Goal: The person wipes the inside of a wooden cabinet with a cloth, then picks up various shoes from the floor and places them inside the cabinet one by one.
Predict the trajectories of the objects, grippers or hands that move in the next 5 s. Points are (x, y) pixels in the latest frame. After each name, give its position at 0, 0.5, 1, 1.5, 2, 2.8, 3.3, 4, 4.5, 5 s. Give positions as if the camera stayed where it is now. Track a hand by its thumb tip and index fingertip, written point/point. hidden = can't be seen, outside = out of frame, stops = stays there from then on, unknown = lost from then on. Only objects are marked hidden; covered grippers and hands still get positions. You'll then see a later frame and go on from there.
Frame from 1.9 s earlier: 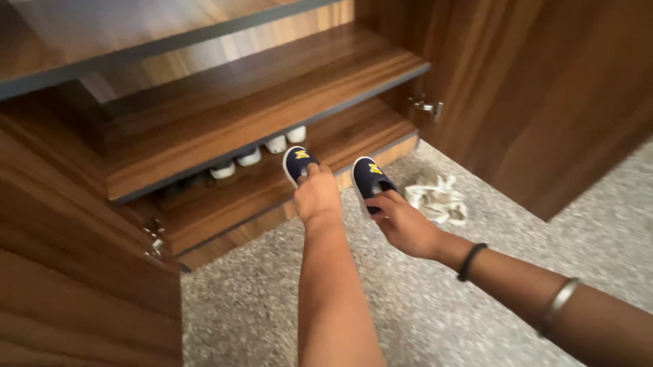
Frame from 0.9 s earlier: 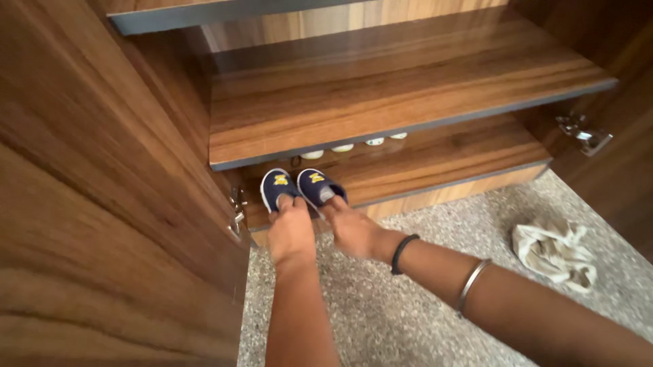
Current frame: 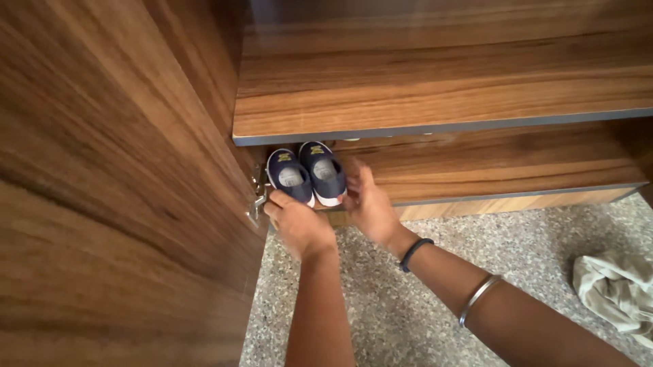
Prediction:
navy slip-on child's shoe with yellow emblem: (290, 177) (270, 172) (289, 170) (289, 170) (289, 170) hidden hidden hidden hidden hidden
navy slip-on child's shoe with yellow emblem: (323, 172) (305, 172) (311, 168) (328, 169) (328, 169) hidden hidden hidden hidden hidden
left hand: (309, 207)/(278, 195) (303, 211)/(270, 191) (331, 217)/(298, 188) (387, 224)/(368, 194) (595, 300)/(568, 240) outside unknown
right hand: (339, 198)/(348, 161) (328, 196)/(326, 166) (331, 212)/(333, 176) (393, 244)/(384, 203) (647, 304)/(621, 240) outside unknown

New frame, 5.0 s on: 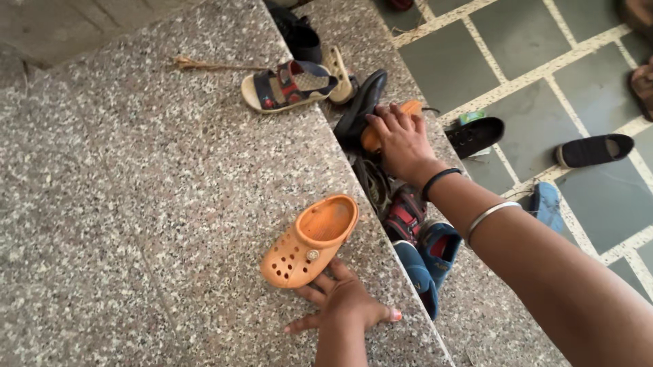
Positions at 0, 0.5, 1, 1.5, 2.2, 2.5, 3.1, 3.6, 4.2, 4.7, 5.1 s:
orange clog: (392, 123) (330, 190) (239, 216) stops
black lace-up shoe: (408, 173) (408, 173) (412, 164) (378, 164) (421, 246) (286, 315) outside outside outside outside outside
black lace-up shoe: (360, 105) (360, 105) (360, 105) (378, 129) (478, 158) (347, 231) (256, 343) outside outside (279, 357) (294, 330)
left hand: (402, 311)/(323, 255) (400, 320)/(319, 261) (403, 323)/(323, 262) (405, 323)/(327, 261) (396, 321)/(325, 240) (313, 340)/(289, 316) outside outside outside outside outside
right hand: (384, 150)/(371, 116) (343, 207)/(345, 183) (388, 157)/(410, 135) (394, 135)/(403, 132) (497, 195)/(489, 189) (373, 298)/(367, 267) outside outside outside outside outside

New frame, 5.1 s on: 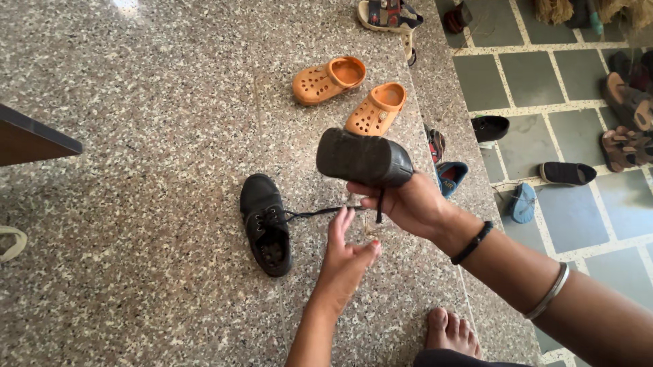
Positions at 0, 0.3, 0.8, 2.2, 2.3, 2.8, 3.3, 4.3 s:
black lace-up shoe: (265, 224) (265, 224) (252, 214) (215, 234) (177, 261) outside outside hidden
black lace-up shoe: (363, 159) (365, 160) (360, 169) (270, 236) (244, 263) outside outside outside
left hand: (373, 243)/(372, 232) (342, 230)/(351, 239) (302, 217)/(298, 195) (224, 254)/(208, 248) (192, 272)/(180, 265) outside outside outside
right hand: (380, 163)/(356, 153) (384, 163)/(372, 147) (386, 170)/(370, 146) (293, 258)/(293, 242) (270, 277)/(267, 260) outside outside unknown

